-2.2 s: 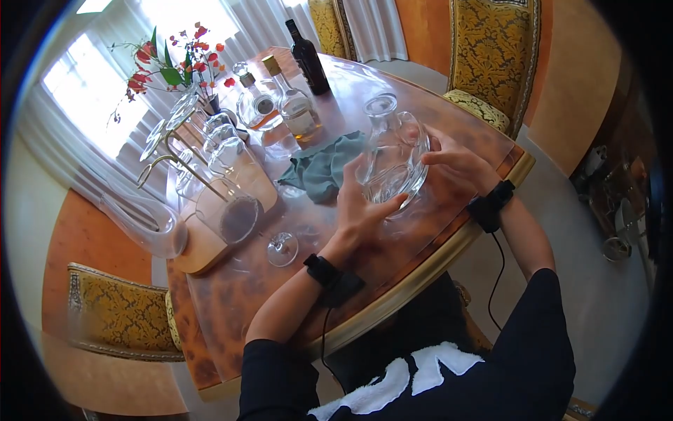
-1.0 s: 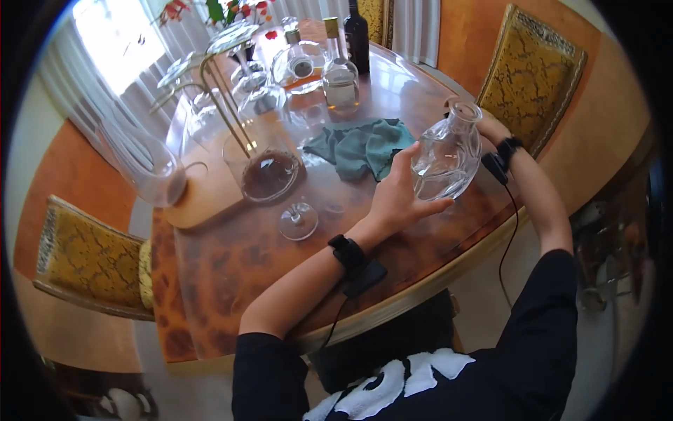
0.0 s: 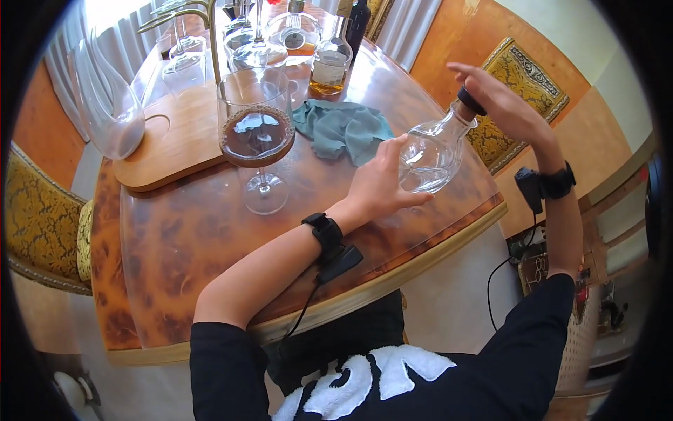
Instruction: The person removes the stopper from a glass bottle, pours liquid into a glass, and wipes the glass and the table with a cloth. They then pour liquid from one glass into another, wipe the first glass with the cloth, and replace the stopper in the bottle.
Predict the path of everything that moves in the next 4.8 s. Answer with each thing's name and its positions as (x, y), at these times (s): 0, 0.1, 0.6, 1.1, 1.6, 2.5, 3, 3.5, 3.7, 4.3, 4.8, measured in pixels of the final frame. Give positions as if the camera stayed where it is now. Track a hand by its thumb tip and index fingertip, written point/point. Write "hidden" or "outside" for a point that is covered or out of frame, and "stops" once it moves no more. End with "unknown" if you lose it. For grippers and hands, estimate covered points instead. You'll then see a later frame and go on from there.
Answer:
clear faceted glass bottle: (433, 154) (433, 154) (433, 152) (433, 153) (433, 153) (444, 158) (452, 128) (433, 95) (424, 97) (418, 98) (425, 99)
black bottle stopper: (471, 102) (474, 100) (470, 107) (468, 114) (469, 113) (473, 112) (485, 95) (462, 65) (447, 59) stops
left hand: (427, 198)/(402, 135) (428, 197)/(403, 135) (428, 197)/(401, 138) (427, 196)/(403, 136) (428, 196)/(403, 136) (432, 199)/(405, 136) (411, 188)/(392, 145) (408, 180)/(397, 158) (410, 180)/(401, 159) (408, 181)/(400, 162) (408, 182)/(400, 166)
right hand: (468, 82)/(458, 68) (520, 18)/(496, 8) (441, 69)/(426, 85) (456, 39)/(428, 45) (417, 69)/(410, 77) (442, 114)/(454, 100) (465, 91)/(478, 88) (445, 62)/(455, 66) (430, 63)/(435, 58) (417, 72)/(418, 70) (417, 95)/(433, 68)

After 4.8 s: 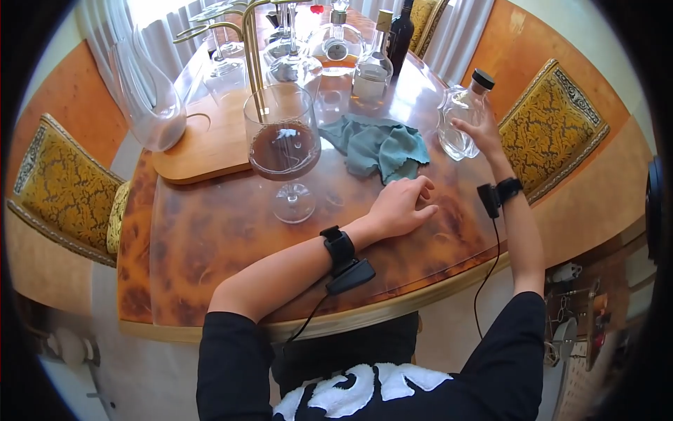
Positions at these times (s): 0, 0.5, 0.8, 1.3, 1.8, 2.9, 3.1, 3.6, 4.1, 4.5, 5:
large stemmed wine glass: (293, 74) (293, 74) (293, 74) (293, 74) (290, 61) (363, 1) (343, 8) outside hidden (141, 227) (164, 198)
left hand: (435, 208)/(429, 190) (437, 213)/(430, 198) (514, 302)/(525, 264) unknown
right hand: (454, 117)/(473, 89) (458, 147)/(480, 114) (434, 188)/(438, 155) (293, 81)/(311, 43) (284, 96)/(301, 52) (376, 29)/outside (348, 43)/outside (371, 15)/outside (481, 5)/outside (489, 23)/outside (488, 1)/outside

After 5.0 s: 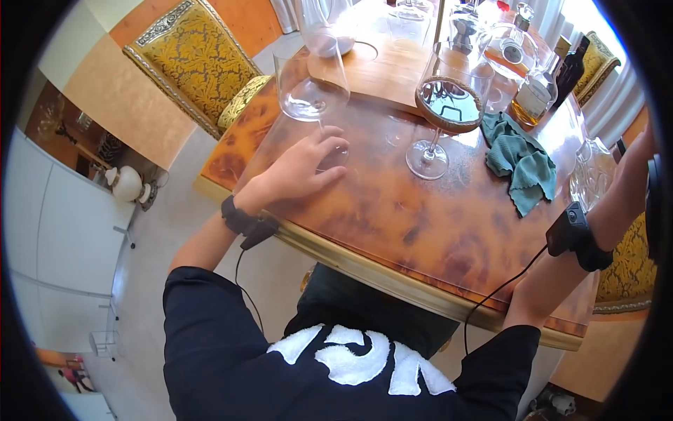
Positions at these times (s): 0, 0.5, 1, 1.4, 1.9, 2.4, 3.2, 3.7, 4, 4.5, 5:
large stemmed wine glass: (450, 102) (450, 102) (460, 91) (524, 118) (516, 133) (520, 138) (529, 138) (534, 146) (532, 126) (536, 72) (524, 53)
large stemmed wine glass: (312, 89) (344, 84) (394, 69) (429, 72) (424, 72) (431, 97) (407, 83) (424, 92) (427, 93) stops
left hand: (340, 169)/(348, 141) (365, 183)/(373, 141) (391, 179)/(397, 137) (422, 178)/(432, 137) (394, 115)/(399, 85) (413, 101)/(441, 84) (377, 83)/(403, 73) (399, 104)/(415, 77) (402, 107)/(417, 78) (422, 127)/(421, 79) (424, 129)/(420, 79)

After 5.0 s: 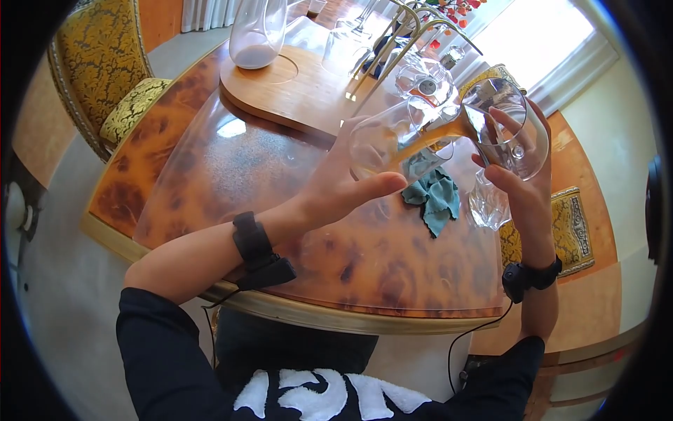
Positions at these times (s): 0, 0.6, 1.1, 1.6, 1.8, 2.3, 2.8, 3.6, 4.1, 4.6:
large stemmed wine glass: (505, 132) (512, 113) (520, 103) (532, 97) (525, 93) (505, 96) (502, 93) (493, 158) (455, 154) (456, 167)
large stemmed wine glass: (391, 144) (391, 143) (389, 141) (393, 142) (394, 141) (391, 142) (389, 138) (378, 134) (374, 133) (371, 133)
left hand: (401, 184)/(379, 120) (399, 177)/(381, 123) (402, 175)/(383, 121) (400, 177)/(385, 124) (399, 178)/(381, 124) (400, 178)/(382, 125) (399, 172)/(380, 123) (383, 152)/(370, 125) (376, 147)/(366, 128) (369, 145)/(375, 138)
right hand: (488, 167)/(522, 99) (495, 146)/(534, 79) (499, 136)/(543, 63) (509, 104)/(557, 54) (509, 98)/(549, 55) (492, 103)/(509, 59) (472, 113)/(530, 43) (505, 165)/(501, 135) (469, 166)/(452, 143) (469, 179)/(452, 149)

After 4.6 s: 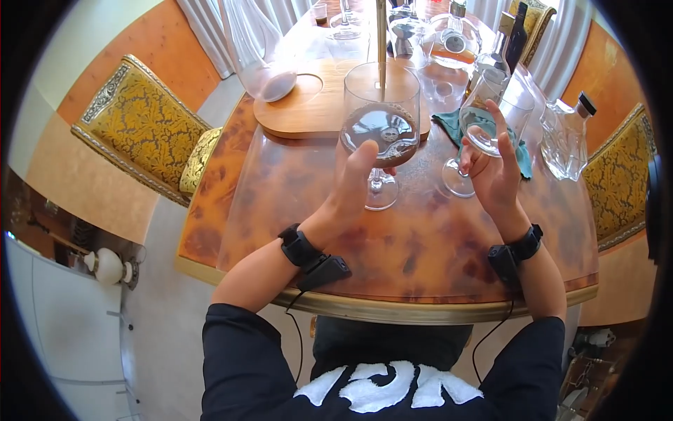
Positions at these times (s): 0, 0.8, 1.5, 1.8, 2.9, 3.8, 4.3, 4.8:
large stemmed wine glass: (492, 122) (485, 134) (474, 150) (470, 149) (470, 151) (476, 155) (477, 153) (486, 154)
large stemmed wine glass: (381, 122) (382, 122) (356, 96) (379, 69) (439, 43) (437, 38) (478, 33) (519, 47)
left hand: (370, 138)/(387, 125) (354, 136)/(387, 121) (334, 126)/(349, 93) (384, 108)/(344, 39) (456, 101)/outside (443, 100)/outside (448, 90)/outside (469, 79)/(565, 6)
right hand: (506, 132)/(484, 103) (507, 147)/(473, 114) (493, 166)/(464, 126) (495, 177)/(455, 134) (492, 176)/(455, 134) (498, 181)/(454, 141) (496, 180)/(452, 145) (503, 181)/(458, 156)

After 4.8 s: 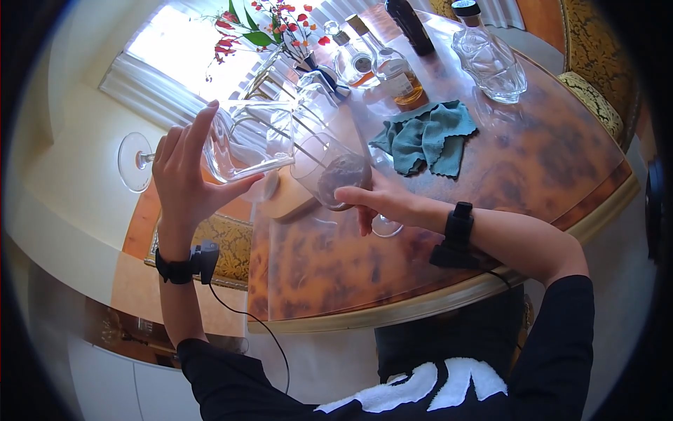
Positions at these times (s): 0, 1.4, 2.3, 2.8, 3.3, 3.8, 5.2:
large stemmed wine glass: (336, 176) (336, 175) (335, 174) (336, 176) (336, 175) (336, 176) (345, 128)
large stemmed wine glass: (241, 143) (239, 140) (253, 152) (252, 141) (253, 141) (203, 172) (296, 187)
left hand: (254, 170)/(217, 101) (260, 170)/(210, 107) (268, 175)/(213, 117) (273, 168)/(223, 110) (266, 167)/(219, 108) (195, 198)/(209, 157) (292, 210)/(312, 181)
right hand: (337, 192)/(335, 186) (337, 192)/(335, 181) (336, 192)/(334, 182) (337, 193)/(334, 183) (336, 192)/(334, 184) (337, 193)/(334, 178) (356, 131)/(352, 150)

